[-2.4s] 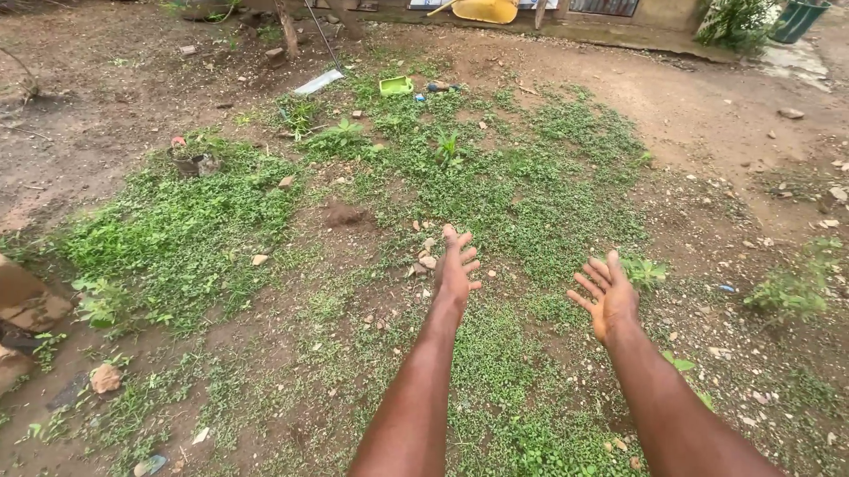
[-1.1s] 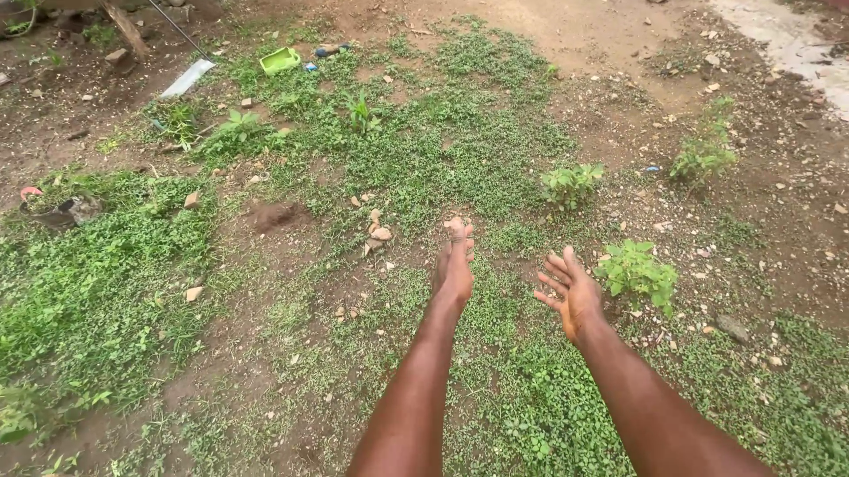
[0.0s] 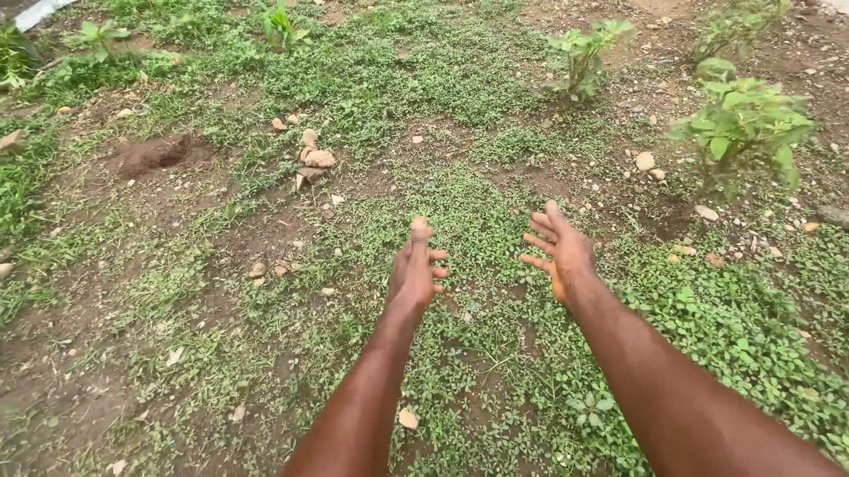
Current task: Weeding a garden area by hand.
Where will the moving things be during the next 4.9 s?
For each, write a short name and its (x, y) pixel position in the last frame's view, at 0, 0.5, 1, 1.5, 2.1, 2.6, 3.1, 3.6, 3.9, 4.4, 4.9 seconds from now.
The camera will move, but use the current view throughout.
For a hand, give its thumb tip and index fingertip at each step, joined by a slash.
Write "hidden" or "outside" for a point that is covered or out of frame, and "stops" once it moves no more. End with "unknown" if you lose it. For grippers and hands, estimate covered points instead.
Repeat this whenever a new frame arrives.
left hand: (418, 227)/(427, 232) (396, 295)/(409, 293) (389, 298)/(405, 298) (385, 321)/(412, 325) (392, 334)/(417, 338) (390, 337)/(416, 344) (390, 338)/(415, 343) (382, 342)/(408, 345) (380, 342)/(405, 347) (378, 343)/(403, 350) (384, 346)/(407, 351)
right hand: (550, 204)/(536, 215) (536, 253)/(523, 255) (471, 299)/(481, 299) (463, 384)/(459, 363) (464, 355)/(466, 356) (466, 382)/(468, 384) (457, 375)/(460, 371) (443, 362)/(447, 357) (425, 381)/(451, 386) (446, 357)/(451, 349) (440, 389)/(456, 388)

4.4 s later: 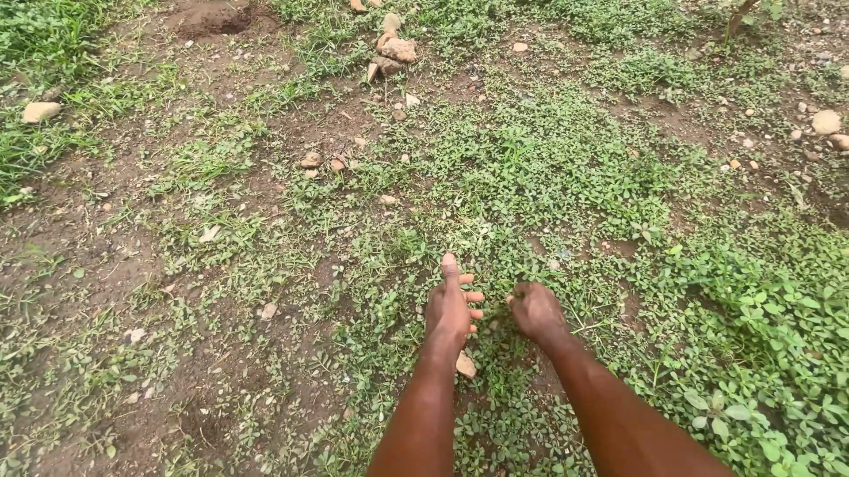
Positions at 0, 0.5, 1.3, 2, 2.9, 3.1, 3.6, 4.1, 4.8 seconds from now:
bunch of green weeds: hidden hidden (531, 314) (551, 301) (539, 317) (509, 302) (515, 288) (528, 316) (512, 315)
left hand: (446, 262)/(468, 280) (452, 268)/(473, 282) (465, 272)/(484, 289) (465, 271)/(482, 285) (466, 275)/(481, 290) (481, 283)/(486, 296) (500, 277)/(515, 285) (520, 301)/(528, 317) (503, 300)/(511, 314)
right hand: (513, 301)/(519, 294) (499, 336)/(516, 339) (522, 316)/(533, 321) (553, 290)/(550, 303) (545, 325)/(535, 330) (507, 299)/(508, 310) (538, 261)/(526, 263) (587, 328)/(594, 330) (585, 332)/(583, 338)

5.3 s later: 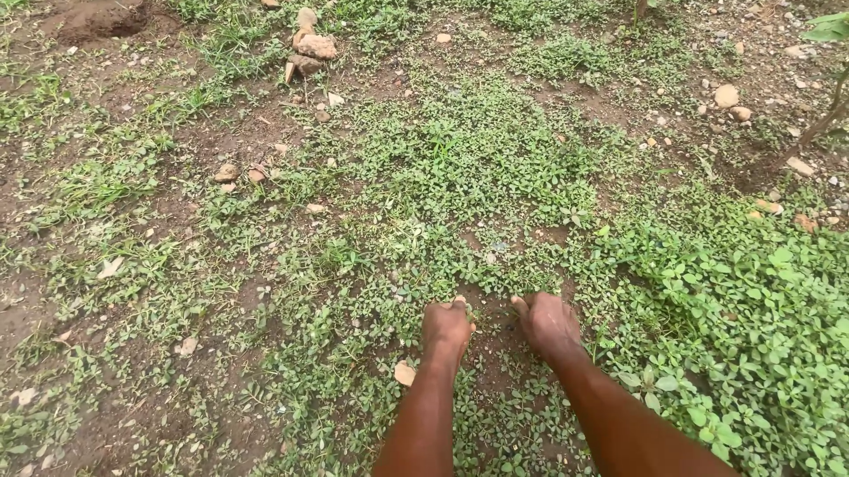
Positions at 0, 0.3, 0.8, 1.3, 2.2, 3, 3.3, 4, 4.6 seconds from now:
bunch of green weeds: (467, 314) (460, 319) (462, 316) (459, 316) (476, 320) (469, 313) (482, 311) (441, 261) (440, 194)
left hand: (459, 304)/(464, 313) (450, 311)/(455, 316) (454, 308)/(464, 321) (448, 306)/(456, 313) (469, 310)/(480, 320) (459, 302)/(467, 309) (472, 302)/(480, 311) (432, 254)/(444, 251) (435, 193)/(428, 152)
right hand: (513, 302)/(526, 324) (518, 317)/(531, 312) (537, 315)/(531, 336) (531, 315)/(535, 339) (532, 318)/(537, 320) (546, 307)/(547, 311) (543, 292)/(537, 305) (444, 255)/(438, 227) (475, 113)/(448, 142)

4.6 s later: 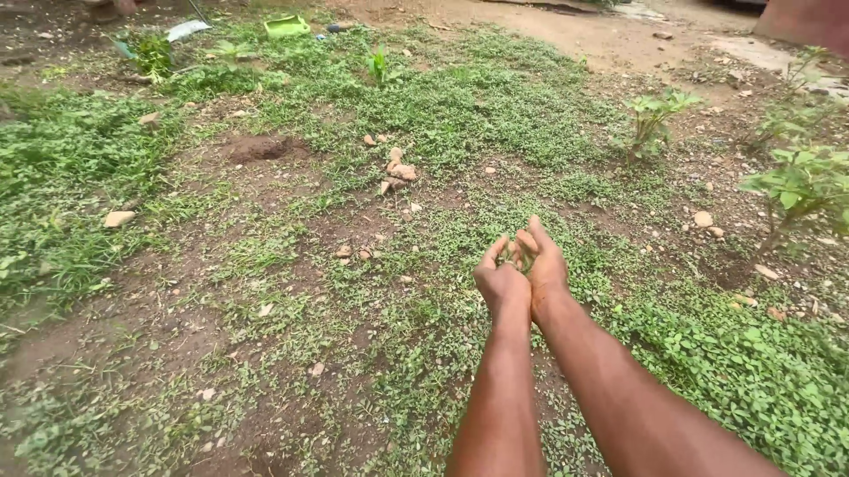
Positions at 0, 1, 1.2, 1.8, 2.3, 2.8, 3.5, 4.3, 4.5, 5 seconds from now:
bunch of green weeds: (512, 261) (479, 278) (462, 333) (457, 345) (453, 344) (453, 349) (452, 340) (460, 342) stops
left hand: (510, 260)/(505, 237) (475, 280)/(490, 274) (455, 325)/(471, 324) (448, 335)/(463, 340) (444, 334)/(459, 341) (444, 339)/(459, 344) (440, 328)/(457, 337) (451, 328)/(465, 343) stops
right hand: (535, 218)/(516, 233) (558, 222)/(543, 237) (530, 295)/(534, 302) (490, 366)/(485, 356) (488, 345)/(489, 346) (483, 359)/(481, 357) (494, 357)/(488, 354) (488, 373)/(481, 378) (488, 368)/(482, 371) (492, 370)/(490, 368)

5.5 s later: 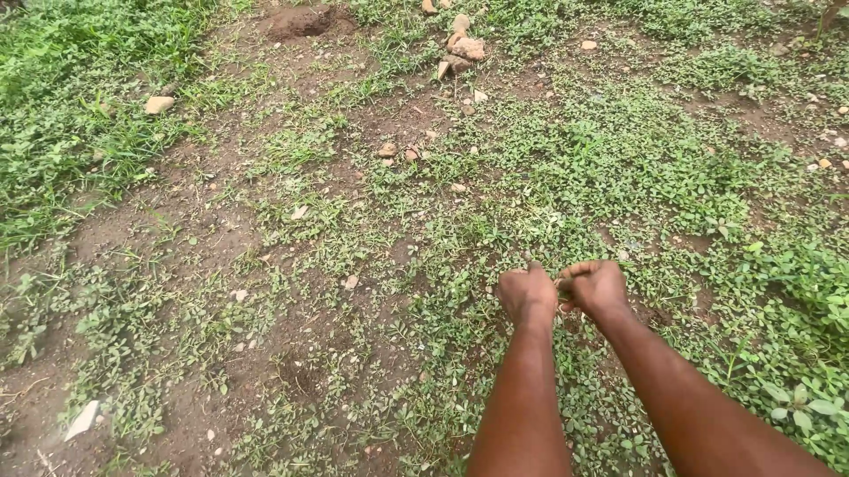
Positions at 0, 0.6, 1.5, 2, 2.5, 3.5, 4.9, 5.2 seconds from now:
bunch of green weeds: (553, 286) (539, 258) (547, 309) (535, 304) (528, 305) (531, 305) (522, 304) (517, 300)
left hand: (534, 263)/(545, 280) (529, 245)/(546, 257) (539, 289)/(555, 306) (529, 285)/(544, 302) (523, 290)/(537, 303) (524, 290)/(540, 305) (514, 289)/(531, 305) (509, 287)/(525, 303)
right hand: (564, 283)/(560, 279) (564, 254)/(550, 246) (579, 346)/(575, 352) (557, 354)/(547, 325) (576, 340)/(582, 337) (560, 348)/(558, 332) (561, 314)/(566, 302) (552, 305)/(551, 282)

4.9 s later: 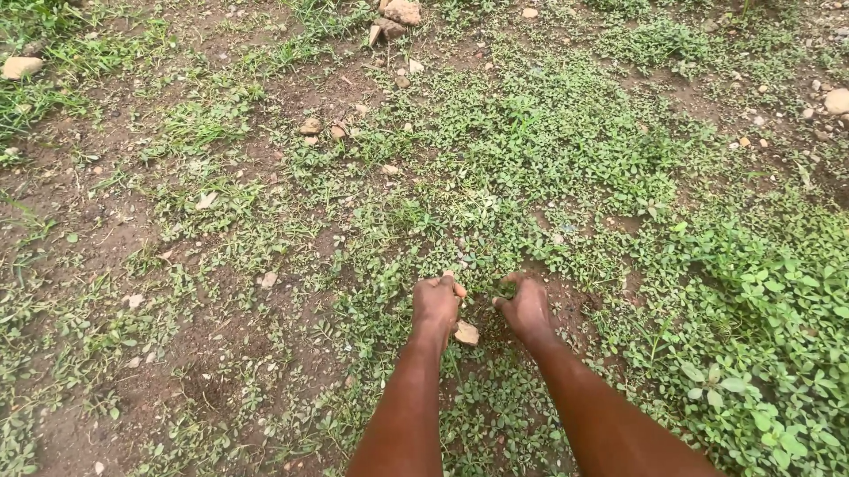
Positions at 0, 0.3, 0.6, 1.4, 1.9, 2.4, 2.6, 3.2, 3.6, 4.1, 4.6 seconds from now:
bunch of green weeds: (455, 294) (451, 290) (454, 289) (466, 286) (469, 288) (482, 284) (480, 282) (481, 280) (473, 281) (487, 278) (495, 285)
left hand: (447, 279)/(465, 295) (442, 277)/(459, 292) (445, 275)/(461, 289) (455, 274)/(472, 288) (461, 277)/(477, 290) (473, 269)/(489, 285) (473, 268)/(489, 285) (472, 268)/(487, 282) (466, 268)/(481, 282) (478, 265)/(493, 279) (487, 269)/(502, 287)
right hand: (496, 300)/(503, 287) (488, 292)/(488, 268) (522, 263)/(509, 262) (527, 276)/(522, 267) (503, 267)/(517, 254) (523, 244)/(537, 238) (503, 255)/(526, 231) (532, 249)/(532, 243) (514, 246)/(524, 226) (558, 243)/(569, 235) (521, 257)/(543, 244)

